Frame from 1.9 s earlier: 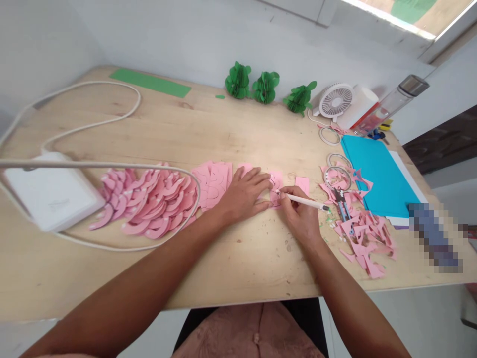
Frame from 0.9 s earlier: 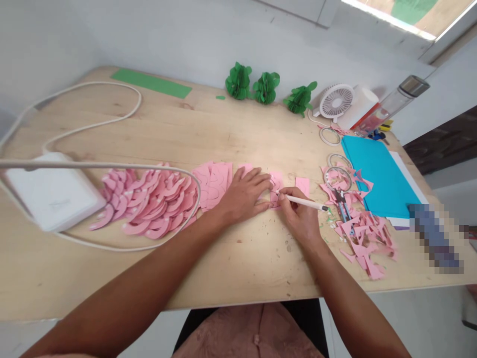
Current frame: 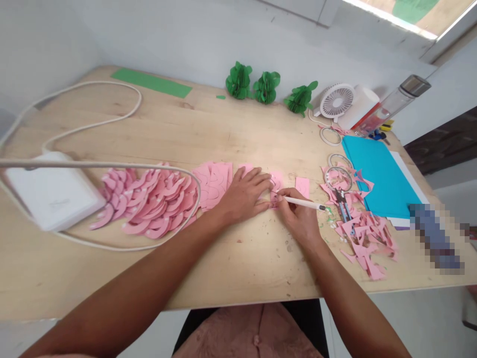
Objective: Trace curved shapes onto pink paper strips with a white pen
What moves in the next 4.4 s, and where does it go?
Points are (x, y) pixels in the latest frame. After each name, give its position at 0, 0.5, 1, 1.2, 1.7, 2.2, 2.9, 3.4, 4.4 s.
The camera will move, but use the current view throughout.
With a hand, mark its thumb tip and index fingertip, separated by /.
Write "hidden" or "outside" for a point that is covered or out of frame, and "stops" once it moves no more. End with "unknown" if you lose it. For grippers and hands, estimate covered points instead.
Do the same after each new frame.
white pen: (301, 202) (300, 204) (300, 204) (300, 204) (308, 207) (296, 210) stops
right hand: (280, 198)/(276, 198) (278, 200)/(274, 200) (279, 200)/(274, 199) (279, 199)/(275, 199) (289, 193)/(283, 188) (288, 195)/(281, 186) (287, 199)/(278, 188) stops

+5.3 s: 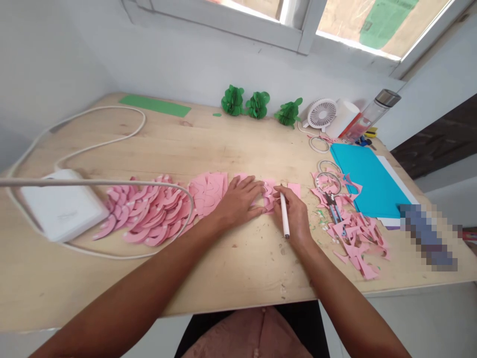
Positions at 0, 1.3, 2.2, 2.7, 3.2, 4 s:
white pen: (284, 214) (295, 208) (293, 208) (294, 209) (290, 211) (281, 215)
curved pink paper template: (269, 196) (279, 194) (278, 196) (278, 197) (277, 198) (266, 202)
pink paper strip: (271, 196) (271, 196) (271, 196) (271, 196) (273, 200) (283, 189)
left hand: (263, 208)/(266, 196) (259, 203)/(263, 189) (256, 200)/(259, 197) (267, 206)/(275, 199) (256, 198)/(263, 193) (252, 197)/(253, 201)
right hand: (277, 203)/(272, 190) (288, 195)/(287, 184) (286, 197)/(285, 185) (289, 197)/(286, 185) (285, 199)/(282, 186) (275, 204)/(269, 190)

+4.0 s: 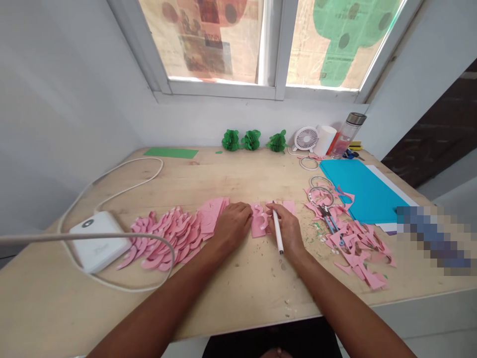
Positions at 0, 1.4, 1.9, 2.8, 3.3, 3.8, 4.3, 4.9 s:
white pen: (277, 230) (269, 237) (269, 237) (265, 238) (266, 237) stops
right hand: (271, 220)/(264, 208) (264, 224)/(255, 215) (264, 224)/(255, 215) (262, 227)/(253, 215) (263, 227)/(255, 215) (262, 226)/(256, 217) (264, 225)/(256, 217) (265, 224)/(259, 213)

